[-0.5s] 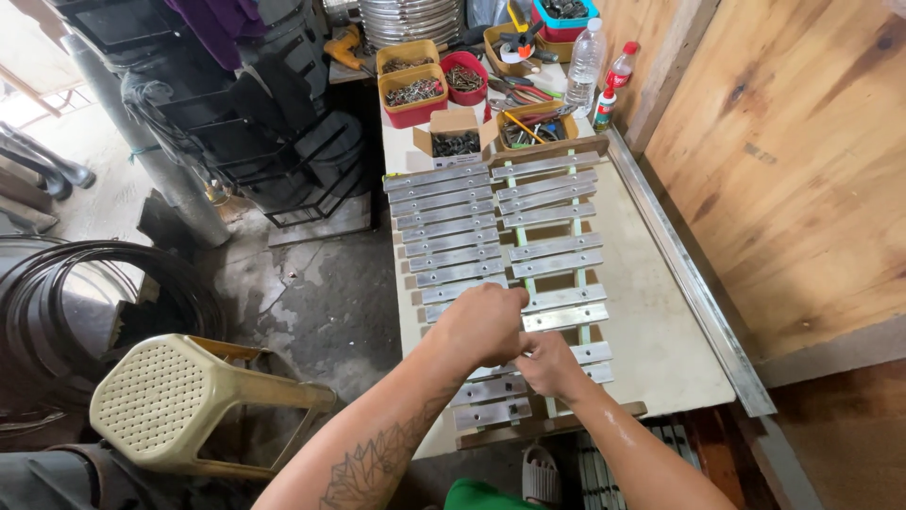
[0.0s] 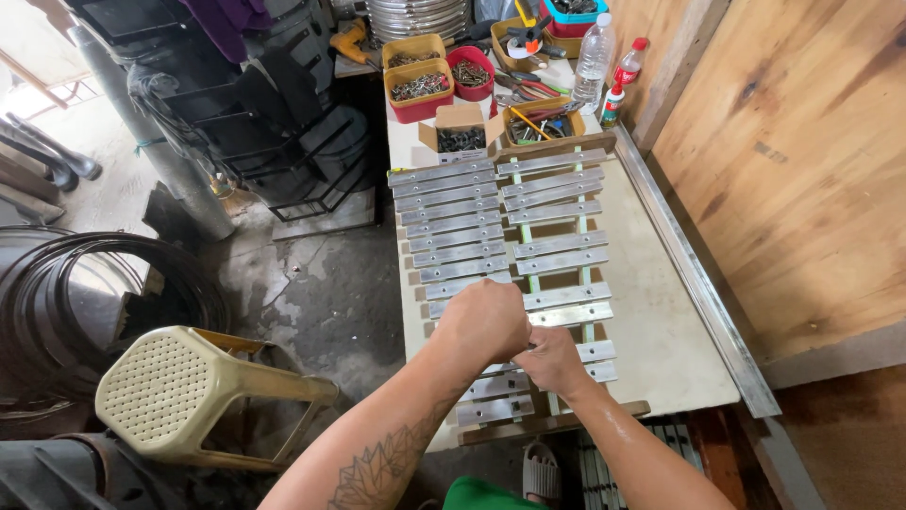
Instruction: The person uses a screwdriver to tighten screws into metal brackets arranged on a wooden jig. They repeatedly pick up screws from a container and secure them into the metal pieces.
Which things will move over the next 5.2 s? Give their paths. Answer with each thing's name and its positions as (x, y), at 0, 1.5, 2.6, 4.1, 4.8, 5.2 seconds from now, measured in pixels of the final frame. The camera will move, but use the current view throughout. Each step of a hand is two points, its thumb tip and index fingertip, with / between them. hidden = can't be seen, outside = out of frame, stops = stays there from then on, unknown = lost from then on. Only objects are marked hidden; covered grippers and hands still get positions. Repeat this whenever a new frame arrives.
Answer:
left hand: (514, 322)/(503, 330) (516, 327)/(513, 330) (523, 333)/(522, 337) (515, 328)/(513, 328) (508, 336)/(508, 328) (527, 328)/(519, 333)
right hand: (517, 350)/(512, 355) (521, 355)/(523, 365) (513, 354)/(519, 365) (506, 352)/(502, 360) (499, 352)/(496, 350) (513, 349)/(514, 358)

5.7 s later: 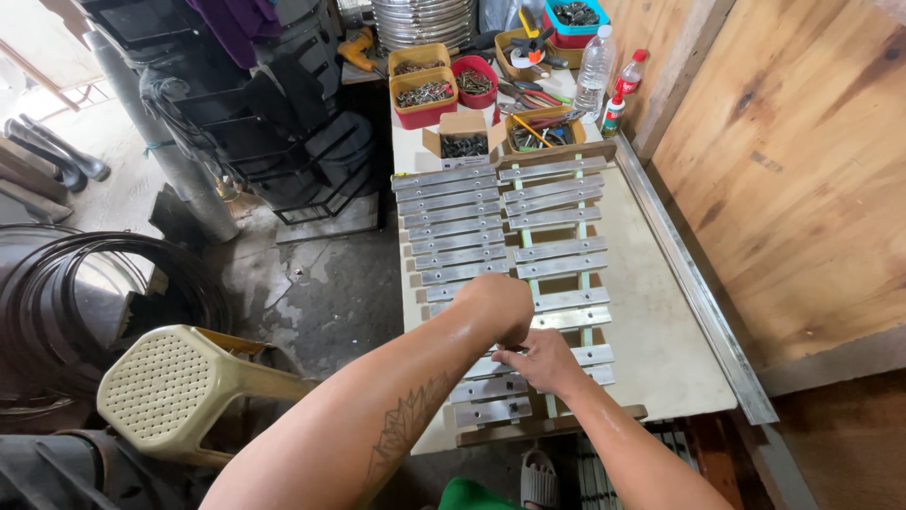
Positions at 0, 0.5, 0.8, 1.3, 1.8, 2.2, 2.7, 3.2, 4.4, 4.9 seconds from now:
red-handled screwdriver: hidden hidden (501, 339) hidden hidden hidden hidden hidden (359, 340) (349, 397)
left hand: (513, 332)/(510, 327) (523, 331)/(516, 338) (509, 335)/(505, 332) (524, 331)/(515, 337) (512, 340)/(512, 330) (518, 330)/(513, 332) (526, 335)/(518, 328) (530, 327)/(522, 334) (340, 361)/(343, 336) unknown
right hand: (495, 354)/(498, 356) (505, 356)/(505, 358) (498, 352)/(500, 355) (507, 351)/(520, 363) (495, 348)/(518, 367) (510, 353)/(521, 368) (503, 353)/(510, 363) (506, 353)/(514, 360) (535, 368)/(509, 363) (586, 404)/(588, 400)

